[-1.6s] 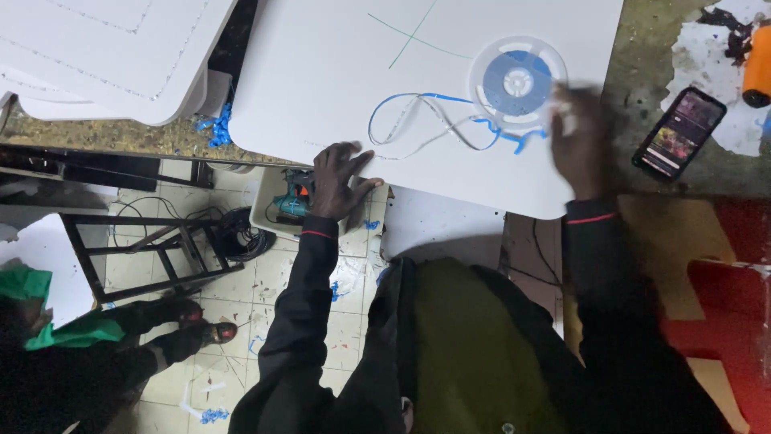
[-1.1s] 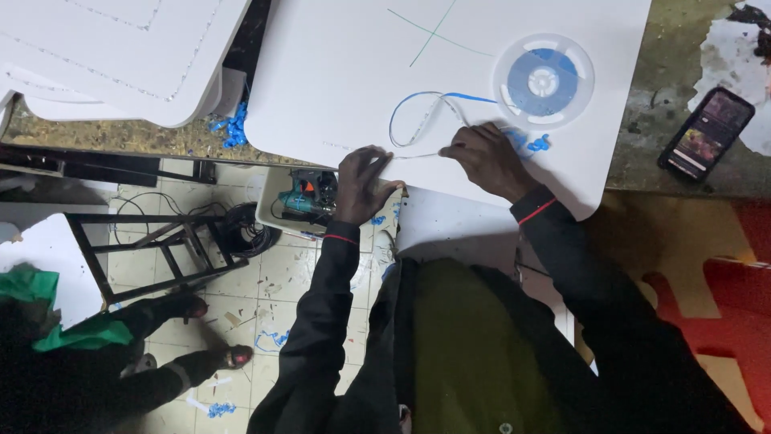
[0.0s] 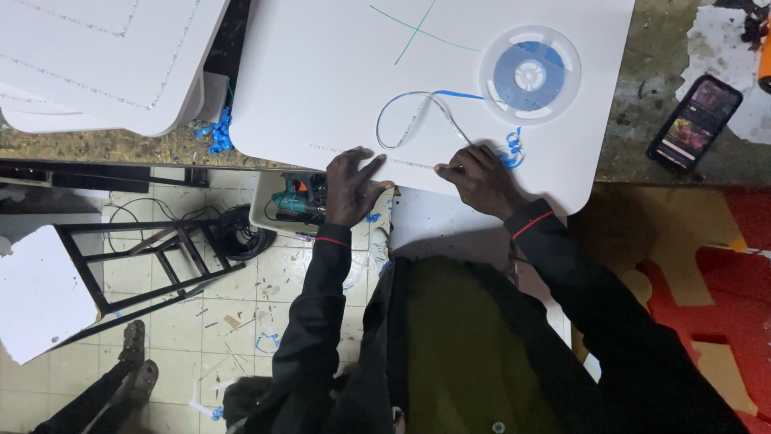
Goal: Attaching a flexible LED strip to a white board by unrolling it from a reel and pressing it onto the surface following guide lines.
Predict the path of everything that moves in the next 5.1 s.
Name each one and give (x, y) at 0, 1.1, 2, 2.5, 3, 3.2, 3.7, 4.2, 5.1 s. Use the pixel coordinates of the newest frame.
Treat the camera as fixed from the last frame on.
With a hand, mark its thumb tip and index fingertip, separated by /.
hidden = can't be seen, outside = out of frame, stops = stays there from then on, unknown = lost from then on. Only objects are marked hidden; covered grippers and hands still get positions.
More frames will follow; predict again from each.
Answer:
flexible white LED strip: (431, 133) (432, 126) (436, 125) (431, 124) (431, 125) (435, 134) (518, 152) (522, 151) (491, 167)
curly blue adhesive backing: (512, 148) (512, 148) (512, 148) (512, 148) (512, 148) (512, 148) (628, 142) (628, 82) (628, 82)
left hand: (394, 186)/(384, 155) (426, 193)/(417, 161) (434, 194)/(426, 163) (434, 195)/(430, 166) (433, 193)/(435, 168) (433, 193)/(437, 167) (423, 193)/(421, 169) (434, 193)/(429, 167) (440, 192)/(440, 169)
right hand: (451, 171)/(446, 178) (450, 171)/(443, 173) (451, 172)/(449, 178) (451, 174)/(450, 179) (455, 174)/(443, 175) (473, 173)/(464, 172) (637, 122)/(622, 118) (693, 89)/(703, 44) (491, 173)/(481, 178)

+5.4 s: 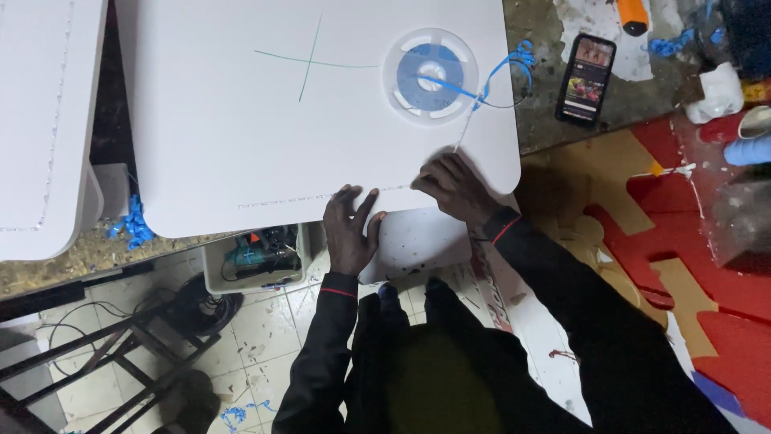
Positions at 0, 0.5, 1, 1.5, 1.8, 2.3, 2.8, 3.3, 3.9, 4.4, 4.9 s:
flexible white LED strip: (422, 182) (422, 182) (431, 174) (427, 177) (427, 175) (447, 177) (453, 174) (481, 164) (494, 166) (496, 162) (507, 162)
left hand: (384, 214)/(376, 191) (407, 212)/(387, 187) (420, 206)/(390, 187) (432, 207)/(412, 182) (427, 206)/(415, 182) (429, 211)/(422, 180) (458, 204)/(448, 175) (471, 204)/(468, 174) (476, 202)/(476, 172) (482, 206)/(488, 174) (493, 200)/(488, 173)
right hand: (427, 180)/(420, 187) (431, 183)/(423, 190) (434, 179)/(424, 188) (432, 180)/(424, 189) (429, 184)/(424, 185) (460, 176)/(450, 182) (462, 179)/(453, 182) (479, 162)/(484, 149) (490, 169)/(498, 157) (500, 167)/(499, 162) (505, 167)/(506, 163)

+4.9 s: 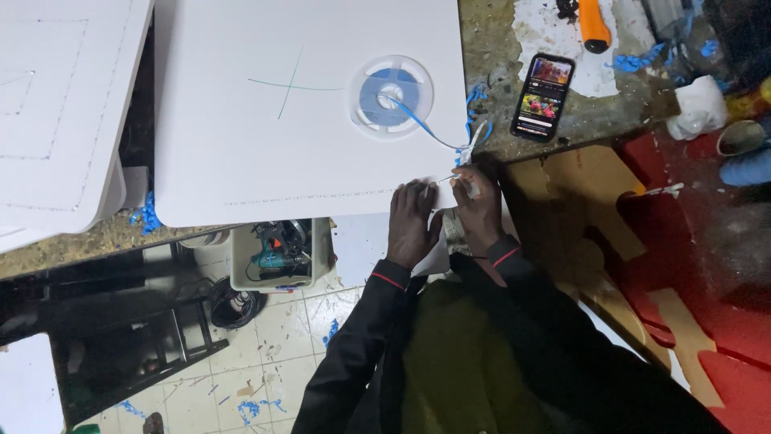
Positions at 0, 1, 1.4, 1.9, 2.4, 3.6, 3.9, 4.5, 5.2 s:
white plastic LED strip reel: (390, 96) (390, 96) (390, 96) (390, 96) (390, 96) (374, 68) outside outside outside
flexible white LED strip: (453, 176) (450, 168) (449, 166) (448, 162) (449, 163) (445, 146) (429, 127) (427, 108) (435, 99)
curly blue adhesive backing: (475, 101) (475, 101) (475, 101) (475, 101) (475, 101) (469, 127) (440, 110) (435, 103) (423, 50)
left hand: (443, 212)/(436, 186) (440, 194)/(441, 183) (439, 183)/(435, 174) (444, 191)/(448, 185) (442, 199)/(449, 186) (424, 152)/(422, 126) (405, 94)/(397, 56) (443, 150)/(434, 134) (450, 142)/(444, 133)
right hand: (452, 181)/(450, 177) (454, 169)/(450, 170) (452, 171)/(448, 170) (448, 170)/(442, 164) (465, 168)/(455, 158) (439, 152)/(443, 147) (442, 143)/(441, 128) (442, 127)/(439, 122) (449, 10)/outside

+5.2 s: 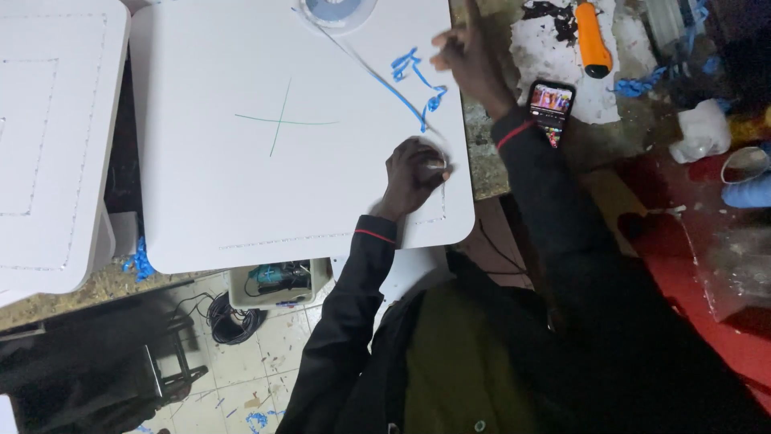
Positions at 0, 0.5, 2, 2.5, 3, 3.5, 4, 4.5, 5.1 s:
flexible white LED strip: (431, 130) (434, 157) (465, 174) (466, 170) (441, 169) (445, 167) (461, 170) (445, 171) (445, 170)
curly blue adhesive backing: (416, 75) (411, 106) stops
left hand: (449, 174)/(442, 164) (448, 181)/(439, 171) (440, 222)/(442, 215) (442, 227)/(443, 222) (442, 228)/(443, 224) (445, 226)/(445, 223) (442, 227)/(443, 224) (441, 224)/(445, 220) (437, 232)/(445, 228)
right hand: (442, 37)/outside (447, 176)/(439, 169) (461, 209)/(470, 188) (456, 203)/(465, 183) (443, 195)/(442, 177) (445, 194)/(447, 177) (455, 206)/(463, 186) (449, 198)/(450, 183) (446, 194)/(446, 182)

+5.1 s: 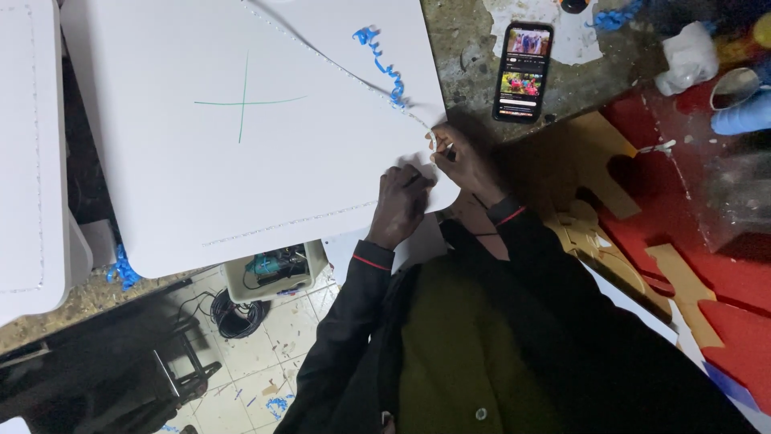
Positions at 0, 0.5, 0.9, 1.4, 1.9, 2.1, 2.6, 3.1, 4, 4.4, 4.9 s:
flexible white LED strip: (425, 128) (421, 126) (415, 124) (417, 117) (419, 111) (421, 120) (410, 105) (401, 101) (419, 69) (416, 74) (413, 74)
left hand: (424, 193)/(432, 189) (426, 198)/(435, 187) (429, 189)/(437, 182) (428, 195)/(436, 181) (430, 188)/(437, 173) (433, 187)/(440, 173) (433, 167)/(426, 161) (435, 160)/(420, 159) (431, 152)/(420, 126) (434, 158)/(431, 141) (433, 157)/(430, 141)
right hand: (429, 153)/(428, 140) (425, 151)/(427, 138) (426, 150)/(424, 137) (426, 139)/(424, 135) (426, 131)/(425, 122) (427, 128)/(428, 122) (426, 126)/(423, 117) (406, 126)/(409, 119) (408, 60)/(418, 59) (404, 61)/(421, 62) (402, 64)/(415, 60)

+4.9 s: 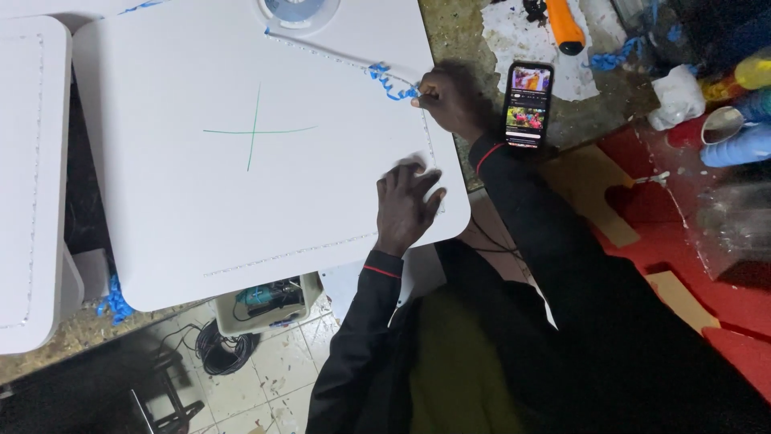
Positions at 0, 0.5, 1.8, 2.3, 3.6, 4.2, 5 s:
flexible white LED strip: (422, 111) (421, 104) (423, 124) (424, 123) (416, 97) (401, 63) (409, 29)
curly blue adhesive backing: (392, 83) (392, 83) (392, 83) (392, 83) (401, 55) outside outside
left hand: (444, 191)/(439, 175) (443, 191)/(440, 178) (432, 184)/(427, 166) (426, 185)/(431, 161) (413, 62)/(407, 47) outside (405, 56)/(402, 46)
right hand: (409, 101)/(422, 98) (410, 89)/(413, 76) (437, 171)/(428, 170) (445, 187)/(433, 179) (430, 110)/(430, 99) (387, 49)/(390, 52) (391, 2)/(412, 7)

